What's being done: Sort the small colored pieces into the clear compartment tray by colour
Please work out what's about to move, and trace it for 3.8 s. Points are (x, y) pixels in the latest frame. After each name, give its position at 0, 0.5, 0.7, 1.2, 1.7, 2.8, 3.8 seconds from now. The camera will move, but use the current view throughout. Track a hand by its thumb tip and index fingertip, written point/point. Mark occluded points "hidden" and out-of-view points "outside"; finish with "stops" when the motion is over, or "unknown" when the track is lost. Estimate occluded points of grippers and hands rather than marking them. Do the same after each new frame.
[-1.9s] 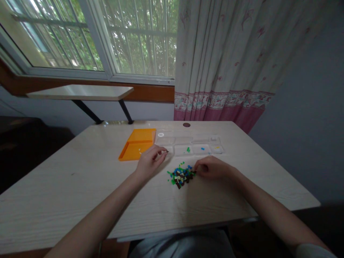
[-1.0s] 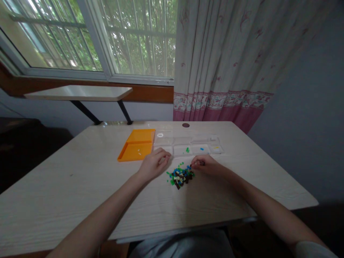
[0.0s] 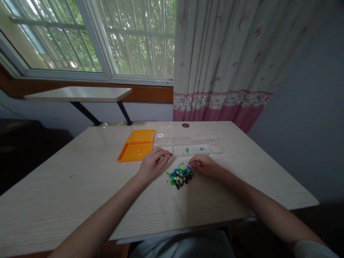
tiny dark brown piece: (171, 155) (168, 152) (161, 149) (164, 152) stops
small blue piece: hidden hidden hidden (190, 165) (183, 166) (187, 162) (202, 147)
left hand: (169, 158)/(171, 155) (166, 155)/(166, 152) (160, 150)/(159, 148) (161, 152)/(162, 151) (181, 170)/(182, 168) (172, 165)/(174, 164) (167, 166)/(167, 167)
right hand: (193, 166)/(190, 166) (192, 168)/(192, 168) (193, 169)/(192, 168) (192, 166)/(191, 165) (187, 169)/(185, 167) (189, 165)/(187, 163) (204, 148)/(202, 146)

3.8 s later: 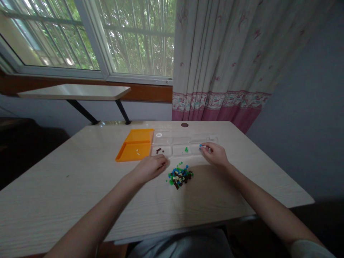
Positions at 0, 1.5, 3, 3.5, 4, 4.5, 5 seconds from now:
small green piece: hidden (179, 162) (181, 163) (188, 152) (192, 147) (188, 151) (188, 151)
left hand: (166, 165)/(166, 167) (172, 164)/(180, 162) (177, 165)/(179, 165) (173, 162)/(176, 161) (173, 165)/(181, 162) (173, 165)/(179, 163) (174, 163)/(176, 164)
right hand: (202, 148)/(201, 146) (191, 154)/(189, 154) (182, 167)/(181, 164) (190, 155)/(188, 153) (194, 150)/(192, 147) (194, 149)/(191, 147) (192, 151)/(190, 150)

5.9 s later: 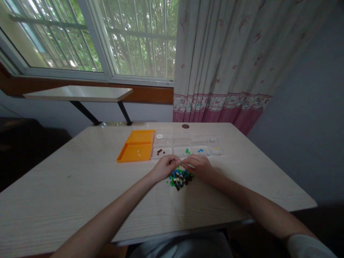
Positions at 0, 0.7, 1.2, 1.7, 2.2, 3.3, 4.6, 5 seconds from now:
small green piece: (181, 163) (191, 154) (191, 150) hidden hidden hidden hidden hidden
small green piece: hidden hidden (179, 167) (179, 168) (179, 168) (189, 155) (193, 149) hidden
left hand: (181, 162)/(180, 166) (178, 166)/(179, 166) (177, 167)/(181, 165) (177, 167)/(180, 168) (177, 168)/(180, 168) (177, 166)/(182, 167) (169, 164)/(170, 167) (168, 164)/(168, 167)
right hand: (184, 166)/(183, 164) (193, 155)/(191, 154) (194, 151)/(192, 150) (192, 154)/(189, 153) (188, 160)/(186, 160) (190, 158)/(189, 158) (196, 151)/(194, 150) (195, 150)/(193, 149)

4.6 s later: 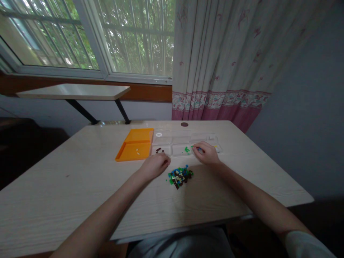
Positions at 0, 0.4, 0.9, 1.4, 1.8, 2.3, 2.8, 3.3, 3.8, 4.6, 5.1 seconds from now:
tiny yellow piece: hidden hidden (172, 162) (178, 162) (181, 164) (188, 157) (189, 155) (200, 145) (214, 144) (215, 146) (215, 148)
tiny yellow piece: hidden hidden hidden hidden hidden hidden hidden hidden hidden (172, 167) (179, 164)
left hand: (168, 163)/(168, 165) (167, 162)/(167, 165) (170, 163)/(170, 165) (177, 162)/(177, 165) (181, 166)/(180, 167) (170, 167)/(172, 168) (171, 167)/(172, 169) (171, 169)/(173, 171) (171, 168)/(173, 171) (170, 168)/(172, 169) (176, 166)/(178, 168)
right hand: (194, 149)/(193, 148) (194, 148)/(192, 147) (187, 160)/(186, 161) (183, 166)/(184, 163) (182, 166)/(184, 165) (190, 158)/(189, 158) (191, 157)/(191, 157) (203, 148)/(201, 147) (217, 144)/(215, 144) (203, 151)/(201, 152) (185, 165)/(184, 163)

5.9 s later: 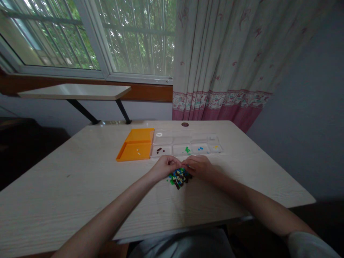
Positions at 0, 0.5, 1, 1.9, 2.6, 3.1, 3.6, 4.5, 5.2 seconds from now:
tiny yellow piece: (182, 165) (189, 157) (193, 153) (215, 145) stops
tiny light blue piece: hidden hidden (176, 169) (176, 163) (182, 163) (189, 157) (194, 152) (195, 149) (195, 149)
small cream brick: hidden hidden hidden hidden hidden hidden (178, 171) (181, 165) (179, 160)
left hand: (182, 165)/(181, 169) (174, 167)/(176, 168) (174, 168)/(177, 169) (174, 164)/(175, 165) (181, 163)/(182, 166) (178, 169)/(179, 170) (177, 173)/(177, 174) (181, 163)/(179, 167) (178, 161)/(179, 160)
right hand: (184, 167)/(184, 166) (191, 159)/(189, 159) (194, 154)/(193, 155) (218, 145)/(217, 145) (185, 167)/(184, 165) (191, 159)/(189, 158) (196, 154)/(194, 151) (184, 167)/(183, 165) (189, 167)/(187, 167)

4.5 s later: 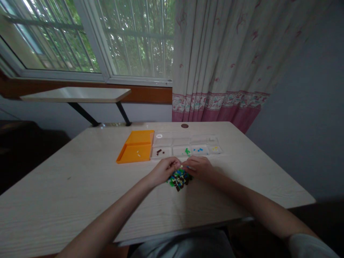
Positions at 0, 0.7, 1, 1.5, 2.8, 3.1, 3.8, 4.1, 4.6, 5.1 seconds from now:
small cream brick: (181, 166) (179, 161) (175, 160) (145, 148) (143, 154) stops
small dark brown piece: hidden hidden (190, 170) (190, 171) (184, 166) (183, 165) (166, 151) (160, 150) (159, 155) (159, 155)
small bright green brick: hidden hidden hidden hidden hidden hidden hidden (191, 172) (188, 167) (183, 166)
left hand: (181, 164)/(179, 169) (178, 163)/(179, 162) (173, 162)/(175, 160) (146, 149)/(144, 149) (181, 168)/(182, 168) (179, 167)/(181, 166) (164, 154)/(164, 153) (158, 151)/(158, 151) (175, 166)/(178, 163) (179, 168)/(182, 166)
right hand: (184, 169)/(183, 166) (189, 169)/(187, 168) (192, 172)/(190, 171) (192, 172)/(190, 173) (185, 169)/(185, 166) (185, 167)/(185, 165) (195, 179)/(193, 176) (194, 173)/(193, 175) (188, 166)/(189, 169) (185, 166)/(185, 166)

